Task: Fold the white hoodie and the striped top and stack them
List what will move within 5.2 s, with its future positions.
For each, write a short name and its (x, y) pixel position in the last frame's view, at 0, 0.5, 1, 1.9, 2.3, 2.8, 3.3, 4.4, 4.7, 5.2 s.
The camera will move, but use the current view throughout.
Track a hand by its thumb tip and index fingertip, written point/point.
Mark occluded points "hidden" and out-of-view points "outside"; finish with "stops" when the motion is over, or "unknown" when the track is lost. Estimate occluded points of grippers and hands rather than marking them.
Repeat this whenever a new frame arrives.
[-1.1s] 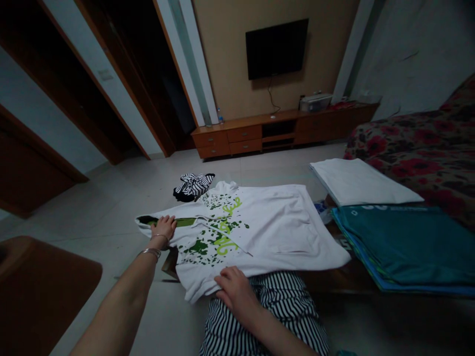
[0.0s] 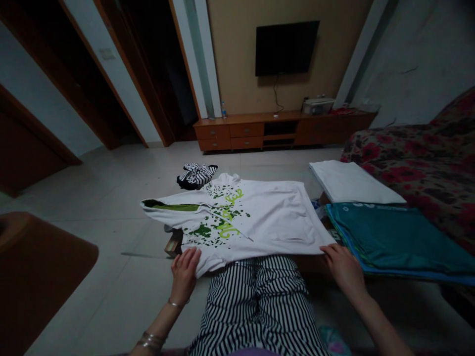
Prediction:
white hoodie with green print: (242, 220) (245, 220) (244, 221) (243, 219) (244, 217) (243, 219) (240, 225) (240, 237) (241, 236) (242, 231)
left hand: (191, 268)/(202, 251) (186, 260)/(198, 245) (186, 245)/(190, 246) (195, 239)/(193, 241) (201, 248)/(205, 241) (200, 262)/(209, 255) (188, 264)/(198, 258) (181, 285)/(196, 277) (192, 264)/(196, 267) (211, 213)/(213, 212)
right hand: (327, 255)/(321, 249) (221, 268)/(215, 259) (220, 254)/(219, 254) (225, 249)/(228, 247) (222, 270)/(215, 265) (328, 260)/(321, 243) (339, 272)/(327, 259) (339, 292)/(319, 277) (279, 286)/(269, 282) (286, 244)/(278, 240)

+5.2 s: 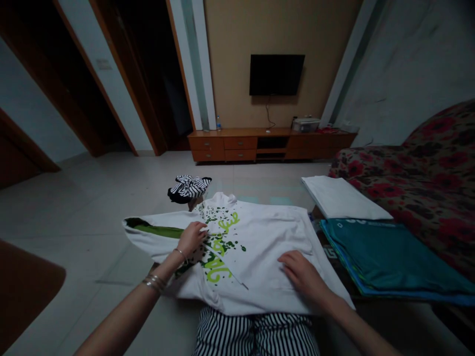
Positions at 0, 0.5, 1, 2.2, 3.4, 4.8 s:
white hoodie with green print: (239, 251) (241, 248) (239, 247) (239, 239) (240, 234) (241, 230)
right hand: (287, 267)/(278, 262) (284, 204)/(284, 202) (231, 198)/(232, 194) (276, 202)/(272, 200) (268, 220)/(265, 219) (257, 271)/(253, 261)

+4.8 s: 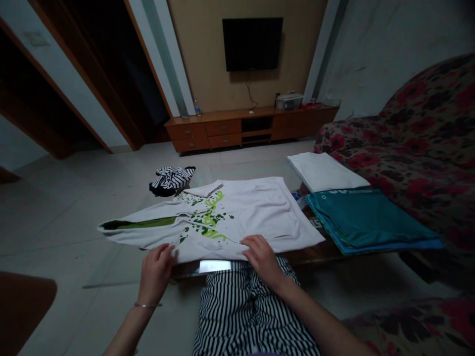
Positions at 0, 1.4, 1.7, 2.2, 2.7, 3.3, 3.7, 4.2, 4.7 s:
white hoodie with green print: (229, 216) (230, 234) (229, 225) (227, 213) (230, 215) stops
left hand: (172, 257)/(176, 248) (163, 261)/(171, 263) (175, 223)/(177, 226) (183, 198)/(185, 200) (189, 202)/(187, 201) (208, 204)/(210, 206) (215, 203)/(217, 201) (214, 197)/(211, 196) (217, 192)/(215, 194)
right hand: (246, 251)/(241, 243) (329, 233)/(325, 235) (309, 199)/(305, 200) (288, 184)/(287, 186) (286, 188)/(285, 189) (294, 201)/(291, 204) (295, 201)/(287, 201) (293, 190)/(293, 191) (290, 194)/(290, 192)

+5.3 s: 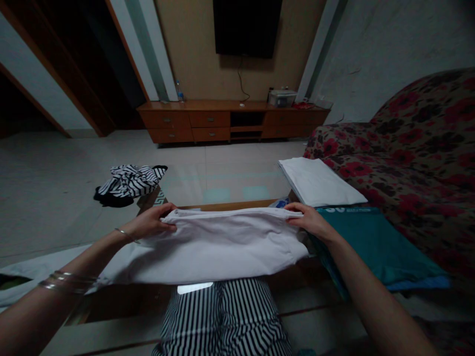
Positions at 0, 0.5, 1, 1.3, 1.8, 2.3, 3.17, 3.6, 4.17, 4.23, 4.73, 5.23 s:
white hoodie with green print: (206, 247) (193, 271) (207, 249) (196, 254) (193, 256) (184, 265) (189, 262) (193, 259) (194, 255) (194, 255) (192, 255) (188, 258)
left hand: (177, 228)/(179, 218) (139, 252)/(156, 226) (190, 216)/(190, 212) (136, 230)/(138, 230) (129, 247)/(129, 229) (108, 266)/(115, 253) (122, 239)/(124, 246) (145, 235)/(142, 232) (133, 231)/(129, 233) (129, 232)/(125, 235) (79, 267)/(71, 269) unknown
right hand: (288, 222)/(283, 212) (328, 225)/(315, 225) (278, 209)/(279, 208) (284, 228)/(284, 218) (192, 219)/(186, 214) (184, 232)/(176, 229) (183, 233)/(182, 233) (188, 236)/(184, 230) (199, 217)/(198, 217) (200, 216)/(201, 217) (199, 215)/(201, 215) (184, 237)/(183, 232)

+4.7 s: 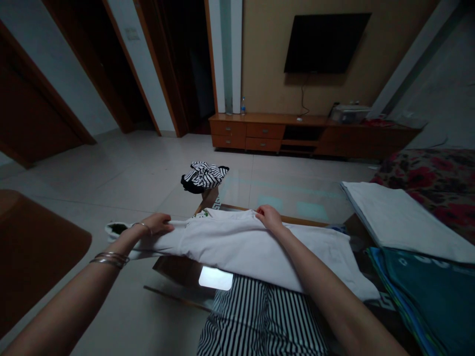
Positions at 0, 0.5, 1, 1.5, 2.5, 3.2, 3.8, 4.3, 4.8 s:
white hoodie with green print: (247, 246) (246, 247) (246, 242) (249, 244) (249, 237) (242, 244) (248, 243) (251, 238) (254, 235)
right hand: (257, 213)/(258, 213) (246, 228)/(245, 224) (253, 214)/(250, 212) (247, 216)/(246, 215) (251, 208)/(252, 208) (308, 226)/(307, 222) (336, 232)/(334, 229) (337, 217)/(338, 217) (348, 245)/(354, 241)

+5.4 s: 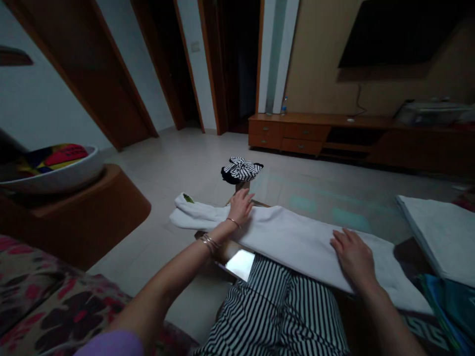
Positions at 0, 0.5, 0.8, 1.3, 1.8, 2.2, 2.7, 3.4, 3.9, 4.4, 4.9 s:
white hoodie with green print: (284, 237) (281, 240) (271, 240) (246, 240) (237, 242) (251, 236) (262, 237) (299, 247) (298, 242) (285, 234) (274, 228)
right hand: (340, 241)/(338, 233) (330, 240)/(331, 234) (256, 217)/(252, 214) (165, 197)/(167, 199) (156, 201)/(152, 197) (195, 198)/(191, 197) (219, 226)/(217, 220) (298, 235)/(296, 227) (277, 226)/(278, 218) (338, 243)/(337, 234) (368, 254)/(385, 263)

